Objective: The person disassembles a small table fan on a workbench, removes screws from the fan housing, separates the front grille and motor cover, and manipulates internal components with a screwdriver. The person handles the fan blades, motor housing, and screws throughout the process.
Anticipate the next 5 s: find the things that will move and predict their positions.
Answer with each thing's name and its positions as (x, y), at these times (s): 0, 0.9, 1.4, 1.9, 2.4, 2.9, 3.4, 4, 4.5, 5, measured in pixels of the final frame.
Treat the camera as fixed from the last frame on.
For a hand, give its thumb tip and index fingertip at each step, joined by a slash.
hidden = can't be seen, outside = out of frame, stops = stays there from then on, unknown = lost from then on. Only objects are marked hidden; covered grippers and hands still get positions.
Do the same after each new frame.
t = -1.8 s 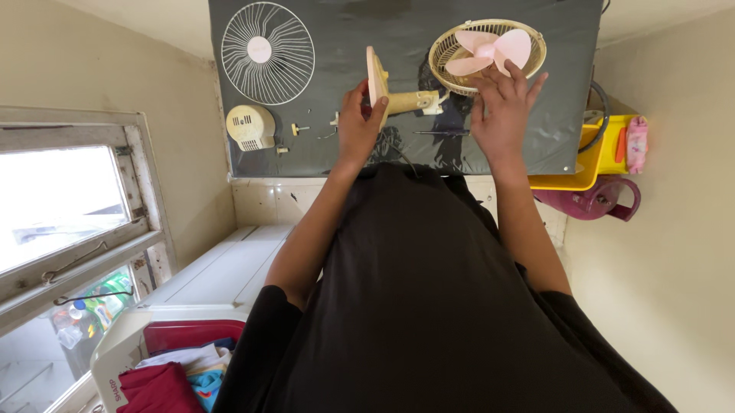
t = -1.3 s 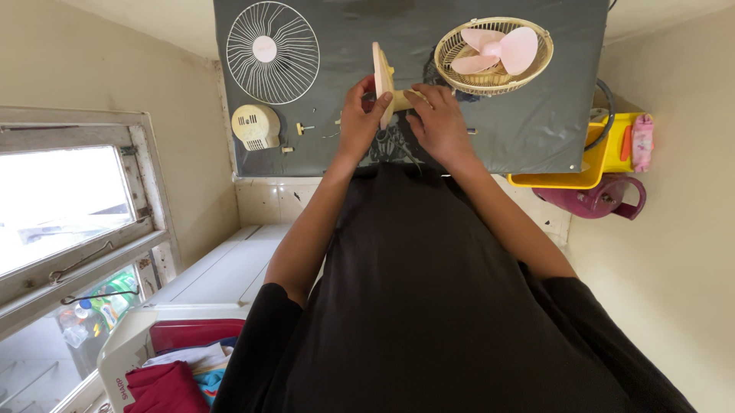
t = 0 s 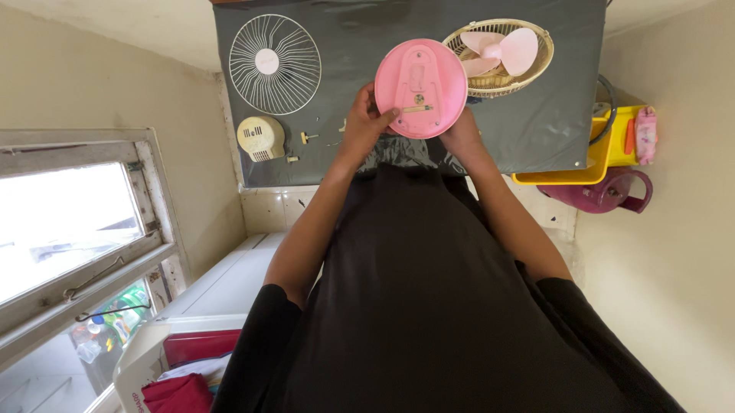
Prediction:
pink fan base with cream stand: (420, 88) (412, 101) (393, 128) (395, 124) (397, 135) (396, 137) (413, 125) (423, 101) (427, 101) (408, 100)
blue-handled screwdriver: (477, 131) (477, 131) (477, 131) (477, 131) (477, 131) (477, 131) (472, 134) (467, 137) stops
left hand: (397, 109)/(382, 81) (391, 119)/(376, 84) (380, 136)/(370, 112) (391, 132)/(366, 95) (382, 130)/(372, 109) (385, 131)/(374, 110) (388, 120)/(389, 107) (393, 107)/(400, 101) (402, 114)/(398, 99) (396, 121)/(380, 107)
right hand: (430, 119)/(429, 107) (425, 127)/(431, 104) (417, 140)/(409, 119) (415, 138)/(414, 115) (416, 141)/(406, 124) (412, 140)/(405, 131) (452, 106)/(440, 100) (473, 142)/(466, 129) (468, 148)/(465, 131) (468, 146)/(466, 133)

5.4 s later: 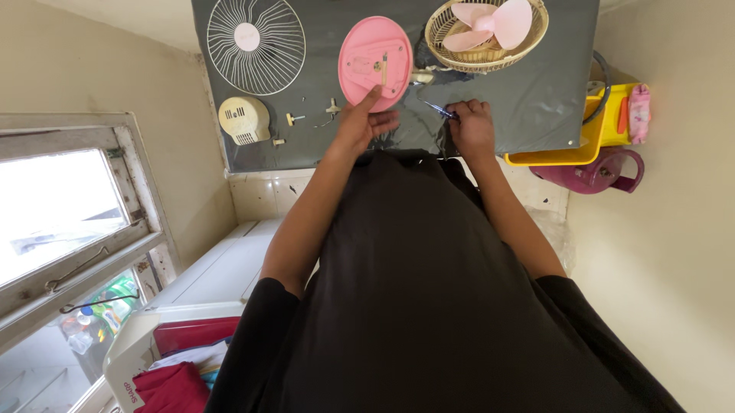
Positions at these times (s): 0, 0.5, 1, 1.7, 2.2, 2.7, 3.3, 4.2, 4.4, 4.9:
pink fan base with cream stand: (377, 64) (369, 68) (379, 82) (404, 94) (417, 87) (415, 84) (413, 86) (406, 83) (402, 82) (397, 82)
cream fan grille with pink blades: (487, 31) (487, 31) (487, 31) (487, 31) (487, 29) (488, 24) (457, 30) stops
blue-handled screwdriver: (442, 110) (461, 94) (440, 100) (440, 91) (454, 74) (454, 74) (455, 84) (422, 119) (429, 112) (428, 100)
left hand: (376, 90)/(381, 91) (371, 94)/(378, 105) (395, 112)/(396, 132) (374, 103)/(352, 84) (381, 80)/(379, 73) (380, 78)/(378, 71) (386, 89)/(370, 57) (393, 109)/(395, 97) (382, 91)/(384, 79) (383, 80)/(388, 49)
right hand: (453, 122)/(450, 109) (460, 112)/(465, 96) (424, 115)/(434, 98) (440, 92)/(438, 82) (453, 78)/(454, 68) (446, 78)/(452, 62) (450, 91)/(460, 77) (426, 128)/(430, 116) (435, 122)/(439, 116) (437, 115)/(440, 108)

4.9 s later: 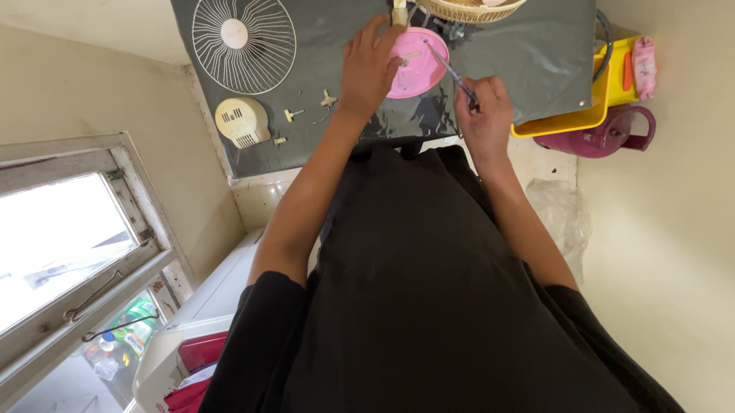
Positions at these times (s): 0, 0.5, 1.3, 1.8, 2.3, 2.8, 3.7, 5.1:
left hand: (398, 62)/(402, 28) (393, 64)/(408, 28) (399, 64)/(416, 26) stops
right hand: (460, 90)/(464, 83) (458, 86)/(462, 77) (455, 80)/(458, 63) (459, 74)/(461, 76) (457, 80)/(462, 72) (462, 81)/(467, 70) (464, 78)/(471, 68) (461, 77)/(474, 65)

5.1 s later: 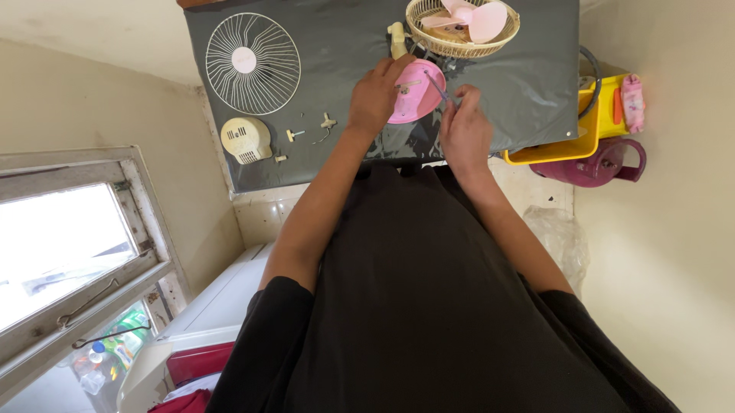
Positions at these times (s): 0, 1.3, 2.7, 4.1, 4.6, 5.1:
right hand: (448, 103)/(460, 93) (446, 108)/(453, 92) (441, 107)/(450, 98) (425, 72)/(433, 76) stops

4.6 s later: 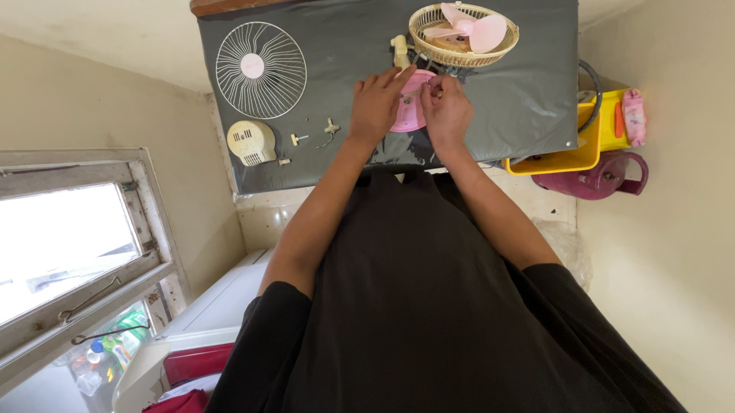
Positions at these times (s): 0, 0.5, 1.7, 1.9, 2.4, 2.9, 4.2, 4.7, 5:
blue-handled screwdriver: (436, 92) (435, 95) (423, 107) (410, 107) (342, 82) (295, 46) (326, 43) (325, 45) (321, 32)
small metal screw: hidden hidden (404, 96) (391, 96) (318, 82) (268, 50) hidden hidden hidden
left hand: (395, 99)/(412, 66) (395, 98)/(412, 67) (401, 99)/(396, 94) (388, 102)/(385, 97) (321, 90)/(313, 84) (278, 61)/(268, 50) (278, 20)/(273, 16) (275, 24)/(275, 24) (278, 27)/(276, 24)
right hand: (424, 85)/(433, 85) (428, 86)/(433, 83) (407, 100)/(412, 95) (394, 100)/(399, 94) (327, 83)/(325, 78) (281, 52)/(282, 48) (298, 31)/(286, 22) (295, 25)/(287, 13) (294, 1)/outside

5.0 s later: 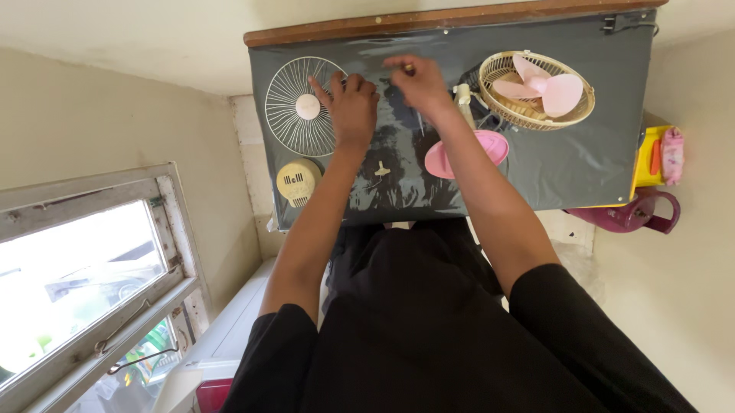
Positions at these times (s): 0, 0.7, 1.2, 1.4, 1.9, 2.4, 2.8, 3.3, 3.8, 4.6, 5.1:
pink fan base with cream stand: (471, 150) (471, 150) (471, 150) (481, 159) (478, 158) (478, 162) (481, 166) (486, 172) (495, 179) stops
blue-handled screwdriver: (418, 106) (482, 170) (482, 200) (482, 203) (483, 192) (480, 192) (480, 193) (480, 194) (478, 195) (470, 194) (479, 195)
left hand: (373, 97)/(371, 93) (431, 180)/(432, 166) (464, 193)/(470, 186) (464, 189)/(478, 174) (469, 166)/(467, 151) (468, 165)/(466, 148) (465, 165)/(461, 156) (465, 166)/(461, 158) (463, 183)/(461, 177) (471, 183)/(469, 190) (467, 177)/(458, 173)
right hand: (395, 76)/(386, 64) (505, 163)/(494, 165) (499, 215)/(495, 205) (487, 222)/(486, 215) (484, 205)/(482, 206) (480, 205)/(479, 205) (482, 206)/(478, 207) (483, 204)/(477, 207) (486, 202)/(474, 205) (477, 205)/(465, 207) (484, 204)/(473, 207)

